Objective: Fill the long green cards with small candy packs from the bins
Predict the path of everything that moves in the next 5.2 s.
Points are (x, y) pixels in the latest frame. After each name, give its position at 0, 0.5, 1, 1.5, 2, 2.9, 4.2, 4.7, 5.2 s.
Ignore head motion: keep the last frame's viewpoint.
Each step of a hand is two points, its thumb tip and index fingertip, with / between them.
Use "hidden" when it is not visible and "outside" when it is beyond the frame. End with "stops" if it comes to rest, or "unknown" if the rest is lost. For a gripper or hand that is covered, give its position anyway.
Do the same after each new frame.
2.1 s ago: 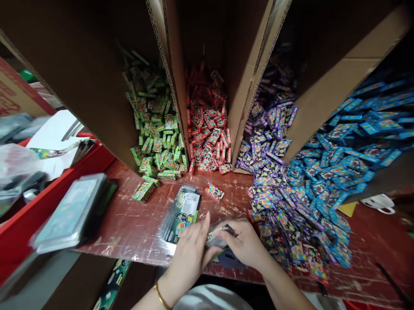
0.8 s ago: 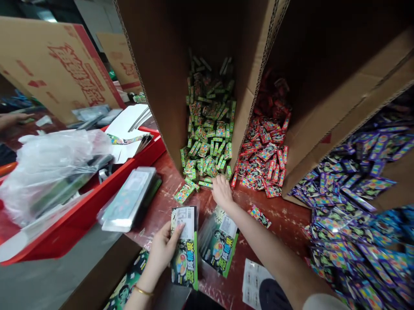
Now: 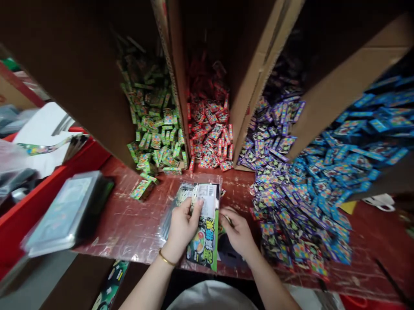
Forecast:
long green card in a clear sleeve: (204, 226) (219, 230) (208, 227) (214, 241) (218, 247) (223, 258) (201, 235) (213, 243) (218, 236)
green candy pack: (226, 219) (241, 217) (254, 216) (264, 209) (243, 201) (258, 240) hidden hidden hidden
left hand: (201, 203)/(197, 214) (216, 203)/(219, 205) (204, 205)/(201, 215) (211, 217)/(206, 224) (214, 216)/(212, 226) (226, 229)/(221, 236) (199, 207)/(200, 209) (216, 207)/(217, 208) (222, 208)/(222, 211)
right hand: (221, 217)/(214, 214) (224, 222)/(224, 227) (254, 220)/(258, 204) (273, 210)/(271, 195) (251, 207)/(257, 195) (254, 228)/(246, 225) (224, 185)/(222, 180) (234, 196)/(233, 199) (258, 178)/(260, 175)

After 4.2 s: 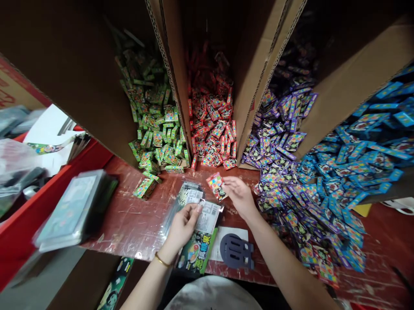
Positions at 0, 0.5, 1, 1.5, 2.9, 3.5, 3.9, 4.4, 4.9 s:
long green card in a clear sleeve: (201, 237) (213, 246) (219, 240) (223, 249) (245, 243) (254, 256) (244, 258) (238, 245) (234, 246)
purple candy pack: hidden hidden (255, 186) (239, 193) hidden hidden hidden hidden hidden
blue candy pack: hidden hidden hidden hidden hidden hidden hidden (315, 186) (329, 181)
left hand: (199, 209)/(201, 210) (216, 209)/(218, 210) (223, 210)/(224, 213) (225, 213)/(227, 214) (248, 210)/(247, 215) (255, 224)/(254, 230) (239, 224)/(239, 227) (237, 218)/(235, 219) (232, 213)/(229, 216)
right hand: (226, 186)/(224, 180) (236, 198)/(235, 201) (262, 179)/(264, 176) (249, 192)/(252, 190) (262, 206)/(258, 209) (264, 228)/(259, 218) (258, 237)/(257, 236) (311, 188)/(318, 184) (325, 172)/(316, 171)

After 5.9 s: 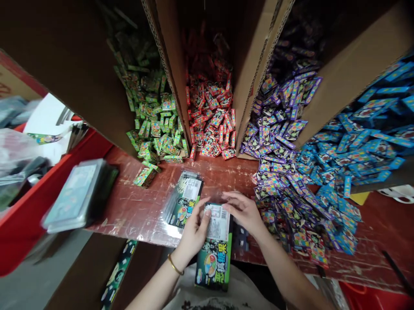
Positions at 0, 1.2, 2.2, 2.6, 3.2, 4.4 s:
long green card in a clear sleeve: (215, 245) (195, 204) (210, 190) (217, 182) (238, 183) (211, 214)
green candy pack: hidden (165, 181) (187, 172) (195, 167) hidden (232, 188)
red candy pack: hidden (183, 188) (202, 184) (213, 178) hidden (221, 204)
purple candy pack: hidden (203, 198) (219, 193) hidden hidden (205, 219)
blue candy pack: hidden (220, 216) (234, 201) hidden hidden (191, 238)
left hand: (211, 214)/(210, 201) (200, 219)/(217, 207) (239, 234)/(253, 224) (258, 214)/(267, 209) (226, 180)/(221, 176) (217, 201)/(235, 208)
right hand: (224, 207)/(222, 197) (243, 225)/(239, 216) (246, 208)/(242, 196) (251, 211)/(248, 204) (259, 206)/(254, 204) (254, 173)/(252, 163)

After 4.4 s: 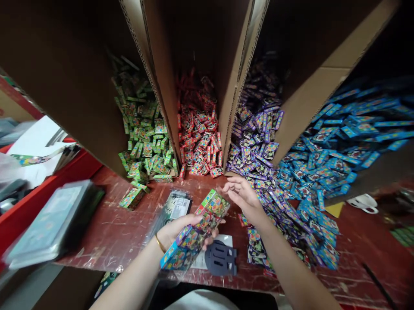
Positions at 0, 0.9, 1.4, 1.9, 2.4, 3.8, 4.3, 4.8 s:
long green card in a clear sleeve: (195, 231) (204, 197) (220, 210) (230, 212) (246, 203) (249, 173) (251, 162) (204, 185)
green candy pack: (215, 204) (201, 179) hidden hidden hidden hidden hidden hidden
red candy pack: (204, 220) (202, 187) hidden hidden hidden (208, 227) stops
purple candy pack: (191, 238) (205, 196) hidden hidden hidden (226, 220) stops
blue candy pack: (175, 257) (206, 208) (220, 216) (223, 204) (208, 199) (229, 190) (219, 202) hidden
left hand: (201, 217)/(219, 224) (199, 179)/(214, 183) (210, 187)/(220, 193) (213, 189)/(227, 194) (222, 198)/(242, 207) (223, 202)/(216, 184) (215, 203)/(211, 190) (203, 188)/(202, 184)
right hand: (233, 190)/(232, 180) (232, 200)/(235, 192) (240, 230)/(235, 225) (240, 233)/(235, 219) (252, 208)/(244, 201) (265, 159)/(269, 166) (269, 146)/(269, 149) (211, 178)/(206, 169)

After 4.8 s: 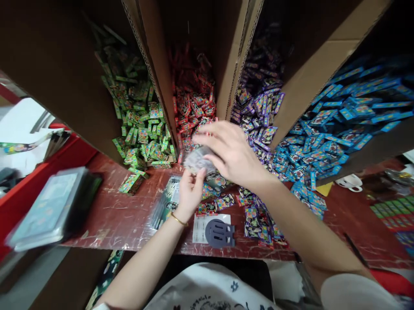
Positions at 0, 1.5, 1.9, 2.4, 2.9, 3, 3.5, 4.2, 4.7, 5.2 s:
long green card in a clear sleeve: (204, 166) (177, 216) (172, 215) (180, 217) (192, 218) (194, 220) (196, 221) (174, 218) (174, 220) (189, 221)
green candy pack: hidden (205, 189) (205, 189) (214, 178) (215, 176) (225, 174) (207, 188) hidden hidden hidden
red candy pack: (206, 208) (206, 208) (206, 208) (206, 208) (206, 208) (206, 208) (206, 208) (206, 208) (209, 191) (207, 186)
blue candy pack: hidden (210, 182) (218, 178) (216, 176) (214, 173) (214, 173) (214, 173) (216, 180) (217, 174) (217, 174)
left hand: (202, 170)/(201, 167) (170, 198)/(172, 205) (167, 199)/(172, 203) (175, 198)/(180, 204) (191, 200)/(193, 208) (194, 202)/(195, 210) (195, 201)/(198, 209) (173, 197)/(177, 202) (172, 200)/(176, 204) (188, 201)/(190, 209)
right hand: (211, 158)/(205, 149) (213, 215)/(205, 212) (218, 183)/(216, 174) (214, 181)/(215, 177) (216, 184)/(220, 180) (218, 180)/(225, 182) (217, 192)/(212, 189) (216, 183)/(218, 177) (207, 195)/(210, 191) (211, 183)/(210, 175)

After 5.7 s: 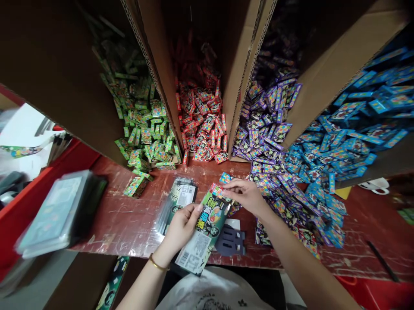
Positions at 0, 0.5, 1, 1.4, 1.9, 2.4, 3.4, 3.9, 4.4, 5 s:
long green card in a clear sleeve: (204, 232) (199, 227) (203, 228) (196, 230) (197, 230) (191, 251) (182, 233) (192, 228) (210, 230) (213, 249)
purple candy pack: (234, 208) (234, 208) (234, 208) (232, 200) (227, 189) (226, 192) (223, 192) (226, 179) (220, 185) hidden
blue candy pack: (227, 179) (227, 180) hidden hidden hidden hidden (225, 180) (223, 175) (227, 175) (215, 200)
left hand: (201, 207)/(205, 215) (198, 203)/(202, 210) (203, 203)/(205, 211) (194, 205)/(198, 212) (197, 206)/(199, 215) (205, 227)/(202, 237) (181, 210)/(185, 216) (192, 206)/(193, 215) (205, 205)/(208, 212) (203, 226)/(206, 229)
right hand: (223, 194)/(223, 191) (222, 179)/(229, 176) (222, 193)/(219, 198) (231, 206)/(232, 199) (231, 190)/(234, 186) (220, 238)/(215, 240) (225, 195)/(224, 174) (220, 189)/(226, 165) (224, 192)/(222, 166) (215, 198)/(212, 191)

